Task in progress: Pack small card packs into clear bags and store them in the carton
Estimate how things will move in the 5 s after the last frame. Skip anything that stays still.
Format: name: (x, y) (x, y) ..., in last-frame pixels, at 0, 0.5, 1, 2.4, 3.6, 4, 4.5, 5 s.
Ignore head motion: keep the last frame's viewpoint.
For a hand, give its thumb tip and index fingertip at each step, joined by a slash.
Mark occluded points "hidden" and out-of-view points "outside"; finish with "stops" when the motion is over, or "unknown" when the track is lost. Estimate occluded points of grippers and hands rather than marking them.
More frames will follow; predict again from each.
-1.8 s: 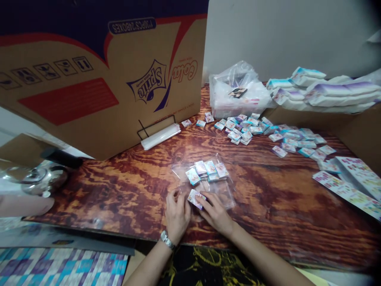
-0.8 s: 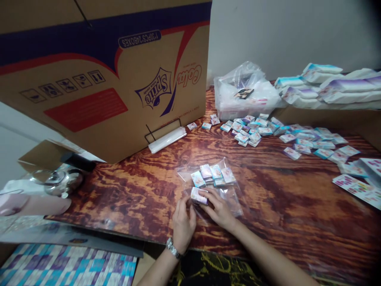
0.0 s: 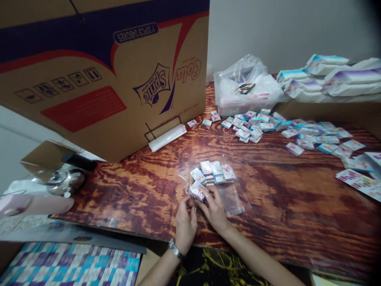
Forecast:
stack of purple card packs: (198, 191) (194, 191) (189, 190) (187, 179) (191, 170) (190, 170) (182, 178) (178, 174)
left hand: (193, 208)/(191, 197) (194, 209)/(197, 203) (193, 206)/(198, 204) (192, 193)/(192, 182) (191, 184)/(191, 179) (192, 190)/(183, 179) (186, 199)/(180, 189) (188, 204)/(185, 195)
right hand: (200, 200)/(199, 187) (199, 199)/(200, 186) (201, 200)/(195, 188) (199, 185)/(192, 179) (198, 186)/(194, 179) (199, 187)/(193, 180) (193, 195)/(191, 182) (190, 187)/(189, 177)

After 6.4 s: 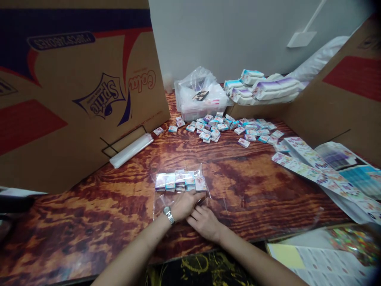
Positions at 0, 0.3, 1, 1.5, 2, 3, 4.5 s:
clear plastic bag: (180, 193) (180, 192) (180, 192) (184, 191) (185, 190) (187, 192) (194, 192)
left hand: (196, 203)/(207, 197) (198, 196)/(201, 198) (201, 191)/(206, 187) (203, 181)/(205, 179) (200, 186)/(200, 187) (190, 189)/(189, 191) (192, 190)/(194, 186)
right hand: (188, 220)/(185, 218) (189, 219)/(188, 219) (208, 190)/(208, 180) (211, 196)/(205, 191) (214, 193)/(209, 190) (217, 193)/(211, 188) (215, 181)/(215, 168)

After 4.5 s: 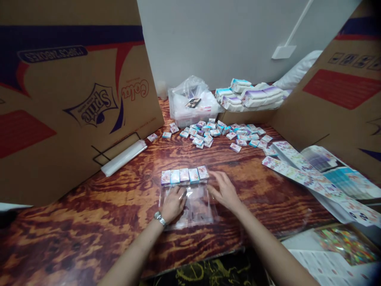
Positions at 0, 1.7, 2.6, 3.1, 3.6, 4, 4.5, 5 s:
clear plastic bag: (188, 199) hidden (165, 210) (165, 209) (165, 210) (167, 210) stops
right hand: (207, 186)/(207, 174) (223, 149)/(225, 141) (224, 185)/(213, 179) (222, 162)/(218, 151) (221, 164)/(215, 154) (205, 174)/(193, 168) (204, 176)/(193, 167) (203, 186)/(193, 177)

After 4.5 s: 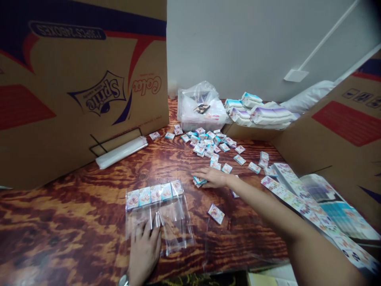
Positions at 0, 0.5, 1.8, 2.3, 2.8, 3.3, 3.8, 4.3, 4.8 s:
clear plastic bag: (158, 216) (159, 218) (157, 221) (156, 225) (157, 222) (159, 219) (161, 215) stops
stack of blue card packs: (199, 180) (198, 189) (198, 189) (170, 248) (182, 207) (184, 205) (182, 194) stops
stack of purple card packs: (216, 214) (216, 214) (216, 214) (216, 214) (216, 214) (216, 214) (215, 212) (208, 175) (230, 198)
left hand: (155, 235)/(160, 224) (156, 235)/(160, 223) (159, 232)/(168, 219) (160, 223)/(173, 207) (170, 252)/(181, 238) (177, 233)/(188, 219) (179, 218)/(187, 204) stops
right hand: (202, 186)/(192, 175) (200, 197)/(190, 185) (202, 197)/(195, 189) (176, 264)/(167, 242) (179, 222)/(181, 204) (185, 250)/(180, 240) (209, 233)/(206, 223) (210, 182)/(208, 173) (239, 203)/(235, 190)

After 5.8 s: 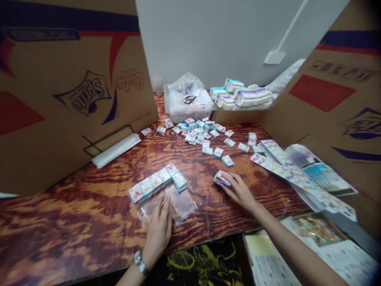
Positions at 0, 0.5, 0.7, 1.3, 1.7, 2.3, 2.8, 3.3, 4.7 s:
stack of purple card packs: (222, 179) (171, 191) (171, 191) (170, 184) stops
stack of blue card packs: (227, 160) (227, 160) (227, 160) (226, 159) (218, 150) (207, 151) (208, 165) (208, 165) (165, 196)
left hand: (168, 214)/(170, 197) (165, 213)/(165, 196) (169, 213)/(169, 197) (175, 203)/(177, 189) (175, 204)/(176, 191) (175, 204)/(177, 190) (175, 203)/(176, 190) (174, 206)/(176, 192) (165, 215)/(164, 199)
right hand: (224, 189)/(220, 177) (171, 203)/(169, 190) (174, 208)/(171, 195) (218, 171)/(216, 163) (216, 149)/(220, 144) (206, 153)/(201, 143) (208, 170)/(205, 156) (210, 170)/(207, 162) (176, 204)/(174, 203)

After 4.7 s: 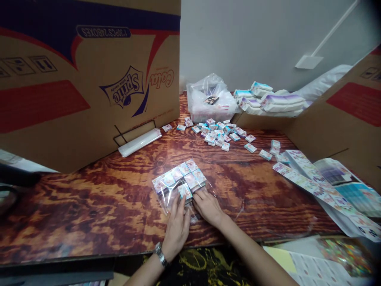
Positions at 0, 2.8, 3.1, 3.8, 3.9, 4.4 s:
stack of purple card packs: hidden (234, 151) (234, 151) (222, 151) (220, 155) (221, 159)
right hand: (195, 201)/(193, 200) (236, 163)/(223, 158) (243, 162)/(232, 157) (225, 163)/(214, 157) (225, 165)/(213, 162) (221, 171)/(216, 162)

